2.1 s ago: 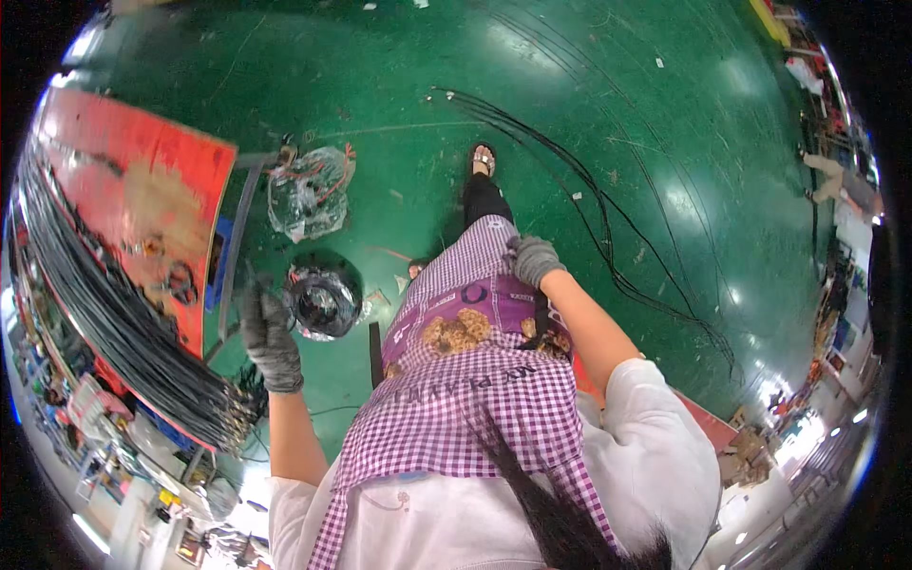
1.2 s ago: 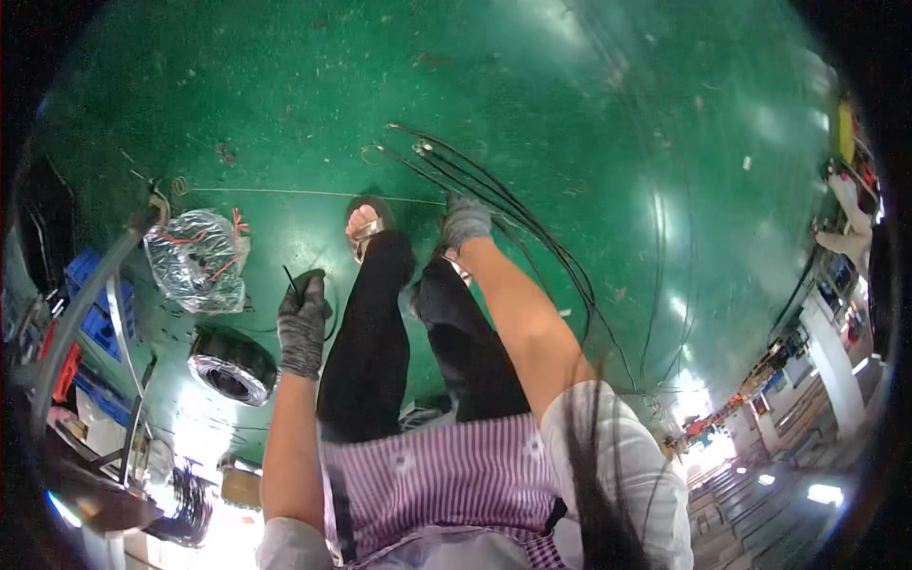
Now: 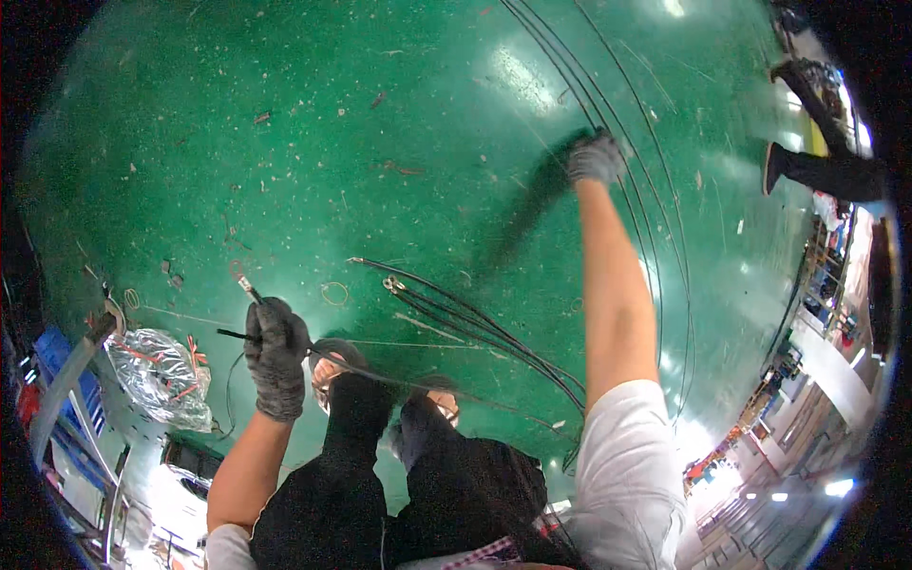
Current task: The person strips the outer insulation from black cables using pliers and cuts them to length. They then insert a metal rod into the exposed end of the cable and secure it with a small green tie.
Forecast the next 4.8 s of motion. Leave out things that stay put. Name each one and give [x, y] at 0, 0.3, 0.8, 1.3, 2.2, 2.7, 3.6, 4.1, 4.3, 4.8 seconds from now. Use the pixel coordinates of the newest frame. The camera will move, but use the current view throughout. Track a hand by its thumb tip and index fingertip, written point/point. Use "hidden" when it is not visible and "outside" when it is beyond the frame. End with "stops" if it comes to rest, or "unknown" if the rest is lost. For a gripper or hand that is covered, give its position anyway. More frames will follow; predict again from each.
thin black wire: [235, 335] [227, 353] hidden hidden hidden hidden hidden hidden hidden hidden
black cable with ring terminal: [349, 368] [341, 377] outside hidden hidden hidden hidden hidden hidden hidden
thin cable with metal rod end: [621, 185] [595, 154] [637, 222] hidden hidden hidden hidden hidden hidden hidden
left hand: [267, 307]/[282, 315] [265, 323]/[274, 332] unknown
right hand: [583, 139]/[598, 132] [566, 144]/[574, 142] [614, 259]/[552, 292] unknown

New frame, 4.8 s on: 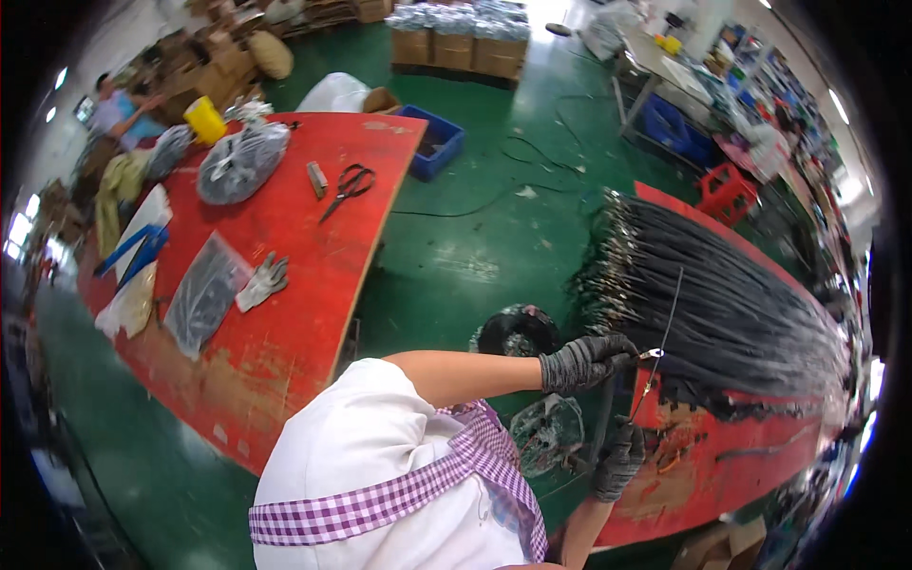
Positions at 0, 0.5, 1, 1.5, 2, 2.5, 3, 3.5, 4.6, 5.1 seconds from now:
thin black wire: hidden hidden [616, 397] [651, 437] [632, 421] [609, 402] hidden hidden hidden hidden
black cable with ring terminal: [634, 356] [547, 360] [600, 443] [621, 485] [598, 454] [604, 464] [589, 420] [591, 402] [616, 448] [640, 463]
thin cable with metal rod end: [643, 396] [581, 374] [655, 447] [677, 474] [660, 447] [645, 431] [627, 385] [607, 382] [660, 425] [665, 450]
left hand: [626, 362]/[634, 358] [545, 380]/[547, 358] [635, 425]/[639, 417] [662, 464]/[666, 460] [640, 423]/[647, 412] [629, 432]/[634, 422] [611, 396]/[615, 390] [594, 398]/[599, 391] [609, 426]/[623, 408] [628, 468]/[629, 462]
right hand: [629, 427]/[616, 424] [586, 410]/[573, 407] [642, 479]/[634, 467] [664, 497]/[652, 492] [652, 474]/[639, 465] [635, 459]/[634, 451] [625, 404]/[626, 395] [602, 395]/[600, 386] [653, 433]/[646, 424] [656, 462]/[652, 445]

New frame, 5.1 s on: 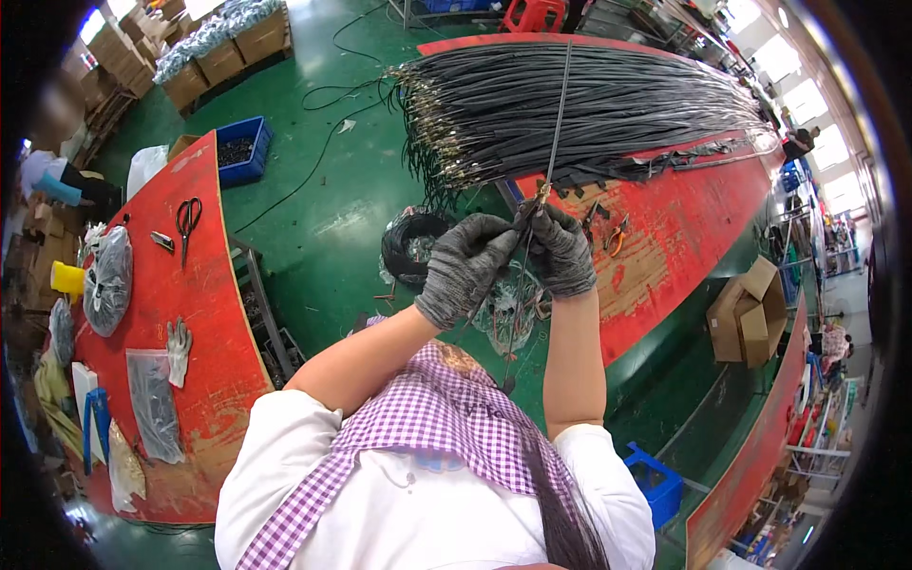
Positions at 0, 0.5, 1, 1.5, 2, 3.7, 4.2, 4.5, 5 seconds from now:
black cable with ring terminal: [524, 228] [517, 240] [514, 242] [500, 269] [497, 258] [494, 271] [517, 212] [527, 219] [520, 228]
thin cable with metal rod end: [542, 199] [533, 200] [530, 203] [534, 199] [512, 186] [503, 246] [528, 195] [538, 202] [534, 210]
left hand: [510, 238]/[511, 235] [509, 251]/[508, 247] [509, 251]/[505, 242] [508, 239]/[523, 238] [498, 218]/[510, 200] [495, 267]/[494, 267] [525, 207]/[526, 216] [534, 215]/[535, 226] [527, 234]/[528, 222]
right hand: [540, 215]/[526, 206] [531, 218]/[518, 209] [523, 225]/[513, 218] [532, 218]/[515, 209] [506, 207]/[495, 194] [587, 254]/[603, 253] [598, 236]/[601, 237] [623, 221]/[626, 224] [591, 217]/[591, 230]

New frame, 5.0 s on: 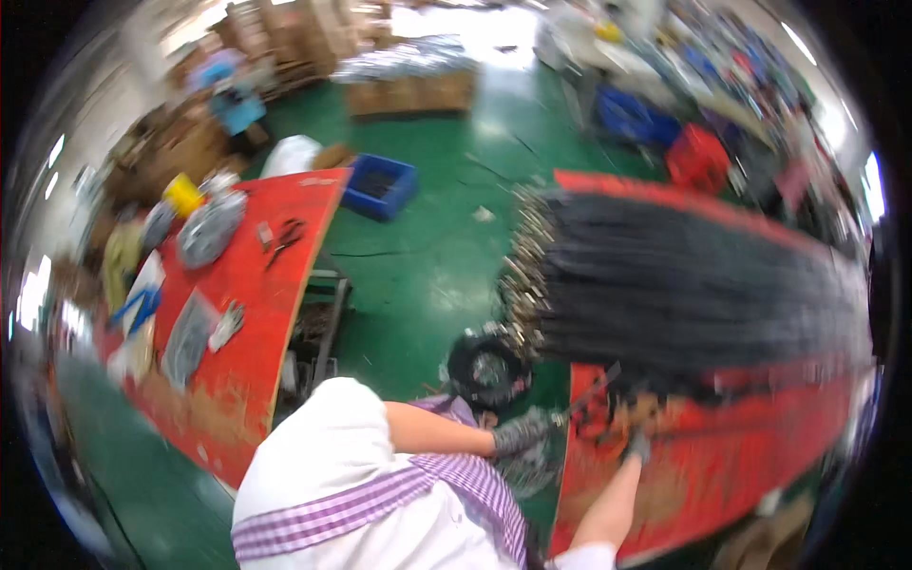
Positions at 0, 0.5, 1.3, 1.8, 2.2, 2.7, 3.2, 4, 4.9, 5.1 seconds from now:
black cable with ring terminal: [542, 425] [532, 443] [543, 450] [563, 453] [574, 487] [593, 508] [594, 502] [611, 491] [555, 473] [553, 480]
thin cable with metal rod end: [564, 415] [556, 434] [569, 444] [591, 441] [599, 481] [631, 505] [625, 498] [639, 489] [579, 478] [572, 484]
small green tie: hidden hidden [617, 502] [626, 497] [626, 497] hidden hidden hidden [637, 487] [627, 482]
left hand: [543, 434]/[553, 423] [545, 436]/[541, 444] [556, 445]/[550, 452] [585, 445]/[577, 453] [602, 479]/[593, 487] [627, 501]/[622, 506] [619, 498]/[608, 502] [632, 489]/[625, 493] [570, 474]/[561, 480] [562, 480]/[550, 486]
right hand: [639, 430]/[633, 442] [635, 479]/[628, 481] [642, 493]/[635, 498] [560, 499]/[565, 501] [567, 511]/[579, 505] [592, 513]/[597, 506] [596, 511]/[602, 514] [648, 497]/[643, 497] [632, 485]/[640, 481] [625, 485]/[630, 477]

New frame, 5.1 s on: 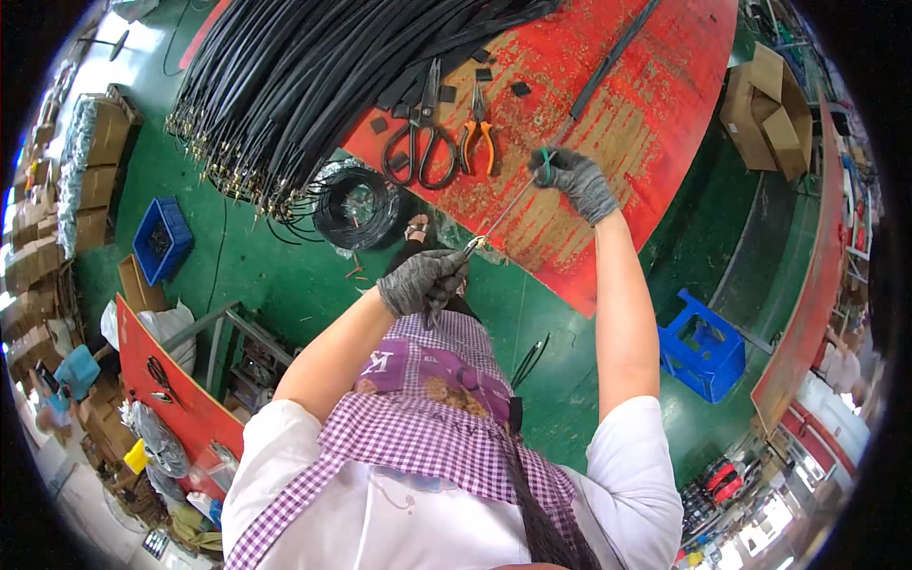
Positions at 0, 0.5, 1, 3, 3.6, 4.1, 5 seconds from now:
black cable with ring terminal: [453, 265] [530, 241] [573, 265] [635, 308] [619, 319] [542, 315] [565, 276]
thin cable with metal rod end: [479, 242] [583, 208] [614, 268] [668, 311] [658, 325] [566, 286] [581, 249]
small green tie: [546, 164] [568, 205] [589, 248] [646, 293] [634, 315] [554, 297] [573, 258]
long black sleeve: [613, 57] [613, 57] [613, 57] [613, 57] [613, 57] [629, 148] [633, 149]
left hand: [463, 253]/[459, 273] [564, 217]/[559, 232] [586, 269]/[583, 265] [632, 318]/[637, 309] [627, 327]/[628, 320] [626, 148]/[622, 158] [656, 129]/[646, 142]
right hand: [543, 173]/[540, 156] [567, 225]/[567, 212] [607, 279]/[604, 258] [654, 320]/[652, 300] [586, 326]/[599, 304] [533, 330]/[514, 332] [561, 293]/[543, 301]

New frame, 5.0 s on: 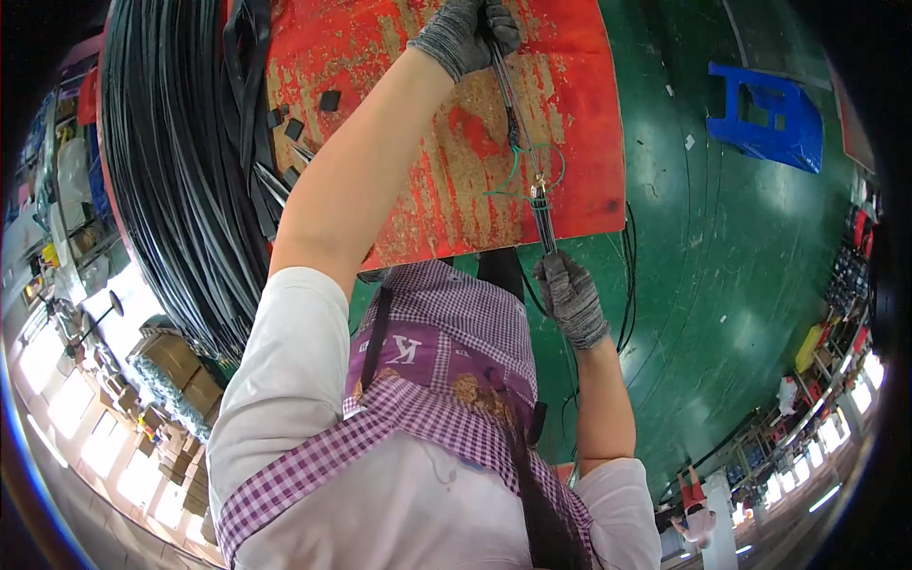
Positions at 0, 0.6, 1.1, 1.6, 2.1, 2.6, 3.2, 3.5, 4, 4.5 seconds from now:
black cable with ring terminal: [544, 231] [519, 112] [483, 81] [524, 220] [528, 193] [528, 174] [496, 163] [498, 172] [473, 133] [487, 125]
thin cable with metal rod end: [540, 185] [509, 68] [472, 40] [510, 173] [521, 147] [521, 145] [482, 125] [483, 131] [458, 109] [469, 98]
small green tie: [539, 204] [510, 83] [474, 56] [513, 190] [518, 163] [521, 157] [486, 141] [487, 151] [464, 120] [475, 111]
long black sleeve: [483, 21] outside outside [463, 57] [480, 35] [480, 51] [430, 23] [436, 40] [402, 15] [397, 0]
left hand: outside/[481, 2] outside outside [480, 72]/[499, 110] [496, 80]/[532, 107] [503, 79]/[526, 99] [459, 28]/[484, 49] outside/[449, 19] [434, 9]/[438, 41] [445, 6]/[444, 37]
right hand: [550, 258]/[540, 277] [529, 144]/[515, 171] [492, 119]/[490, 117] [527, 270]/[534, 258] [538, 228]/[526, 236] [536, 216]/[547, 203] [500, 194]/[510, 182] [504, 200]/[516, 199] [489, 170]/[500, 157] [505, 162]/[515, 141]

